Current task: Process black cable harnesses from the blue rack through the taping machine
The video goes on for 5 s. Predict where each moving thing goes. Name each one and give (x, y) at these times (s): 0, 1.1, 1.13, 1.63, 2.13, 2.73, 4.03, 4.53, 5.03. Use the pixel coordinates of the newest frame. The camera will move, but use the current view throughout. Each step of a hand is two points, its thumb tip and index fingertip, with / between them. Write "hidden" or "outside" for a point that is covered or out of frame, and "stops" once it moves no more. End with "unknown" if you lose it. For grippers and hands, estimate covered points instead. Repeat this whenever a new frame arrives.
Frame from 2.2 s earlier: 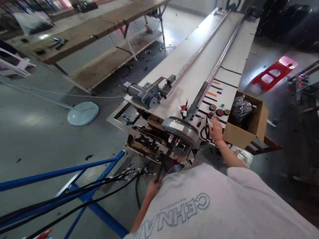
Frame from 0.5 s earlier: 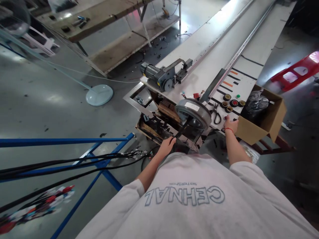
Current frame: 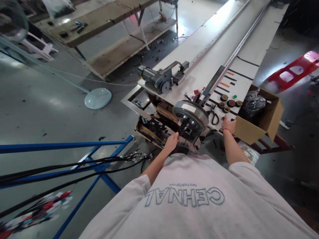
black cable harness: (180, 131) (170, 144) (170, 144) (178, 137) (181, 133) (169, 144) (177, 136) (182, 124) (186, 124)
left hand: (178, 133)/(179, 141) (164, 155)/(163, 159) (164, 155)/(163, 159) (175, 142)/(175, 146) (178, 133)/(181, 141) (158, 154)/(160, 164) (174, 143)/(175, 144) (182, 127)/(183, 129) (188, 126)/(183, 124)
right hand: (225, 116)/(233, 120) (225, 116)/(232, 120) (225, 116)/(232, 120) (225, 116)/(232, 120) (227, 115)/(232, 120) (225, 116)/(232, 120) (225, 115)/(232, 114) (178, 95)/(184, 102) (203, 107)/(206, 113)

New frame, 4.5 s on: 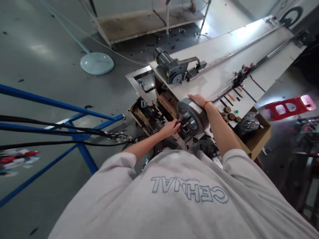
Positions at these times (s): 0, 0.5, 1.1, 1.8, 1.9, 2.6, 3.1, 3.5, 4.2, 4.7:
black-handled scissors: hidden hidden (207, 148) (215, 140) (217, 138) (211, 125) stops
black cable harness: (181, 121) (185, 123) (178, 113) (183, 121) (184, 120) (188, 124) (182, 127) (180, 133) (177, 122) (180, 122)
left hand: (181, 124)/(181, 127) (187, 125)/(182, 122) (182, 114)/(177, 111) (182, 120)/(187, 126) (181, 122)/(184, 118) (191, 121)/(189, 127) (181, 127)/(180, 133) (178, 133)/(174, 144) (175, 119)/(175, 125) (178, 124)/(178, 129)
right hand: (188, 93)/(191, 101) (206, 112)/(207, 119) (207, 143)/(197, 144) (219, 139)/(211, 151) (215, 133)/(212, 144) (233, 112)/(236, 111) (229, 114)/(233, 113) (229, 115)/(233, 114) (182, 133)/(181, 125) (183, 125)/(183, 123)

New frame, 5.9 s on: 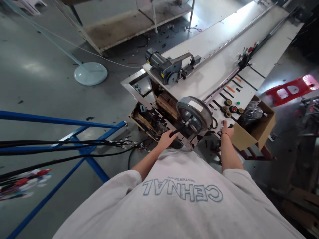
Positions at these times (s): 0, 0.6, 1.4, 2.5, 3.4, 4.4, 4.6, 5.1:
black cable harness: (177, 131) (167, 141) (172, 136) (180, 130) (168, 136) (179, 127) stops
left hand: (177, 133)/(175, 137) (157, 152)/(156, 155) (170, 139)/(169, 142) (179, 131)/(178, 137) (162, 141)/(161, 146) (179, 131)/(179, 134) (179, 131)/(179, 134) (175, 121)/(178, 123)

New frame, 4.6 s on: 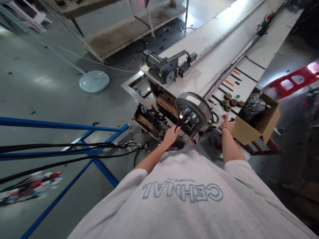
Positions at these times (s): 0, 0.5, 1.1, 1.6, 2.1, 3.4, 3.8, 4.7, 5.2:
black-handled scissors: (214, 116) (214, 116) (214, 116) (214, 116) (214, 116) hidden hidden (198, 131) (215, 120)
black cable harness: (178, 124) (178, 123) (177, 127) (170, 133) (175, 130) (180, 121) (178, 125) (174, 117) (171, 122)
left hand: (179, 127)/(179, 130) (174, 118)/(178, 120) (176, 118)/(181, 126) (166, 140)/(164, 141) (172, 134)/(172, 141) (181, 120)/(180, 121) (184, 118)/(181, 123) (175, 112)/(172, 114) (175, 113)/(172, 117)
right hand: (226, 114)/(230, 121) (226, 115)/(230, 121) (226, 114)/(230, 122) (226, 114)/(231, 121) (226, 114)/(231, 122) (201, 100)/(198, 107) unknown

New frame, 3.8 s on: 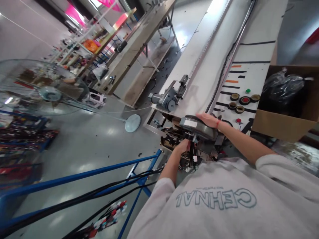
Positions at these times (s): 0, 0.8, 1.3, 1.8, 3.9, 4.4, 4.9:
black-handled scissors: hidden (199, 156) (226, 130) stops
black cable harness: (192, 145) (184, 140) (183, 144) (189, 152) (192, 161) (185, 173) outside
left hand: (195, 136)/(194, 141) (183, 134)/(182, 137) (185, 134)/(183, 140) (193, 151)/(190, 158) (192, 163)/(192, 174) (178, 176)/(188, 184) outside

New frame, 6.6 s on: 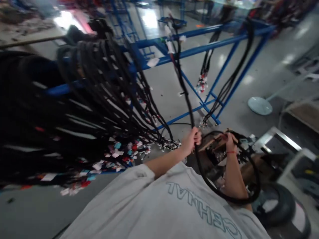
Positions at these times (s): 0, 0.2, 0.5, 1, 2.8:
black cable harness: (204, 176) (232, 191) (223, 161) (274, 182) (250, 188)
right hand: (231, 130)/(224, 132) (266, 142)/(253, 138) (226, 190)/(215, 181) outside (261, 199)/(261, 197)

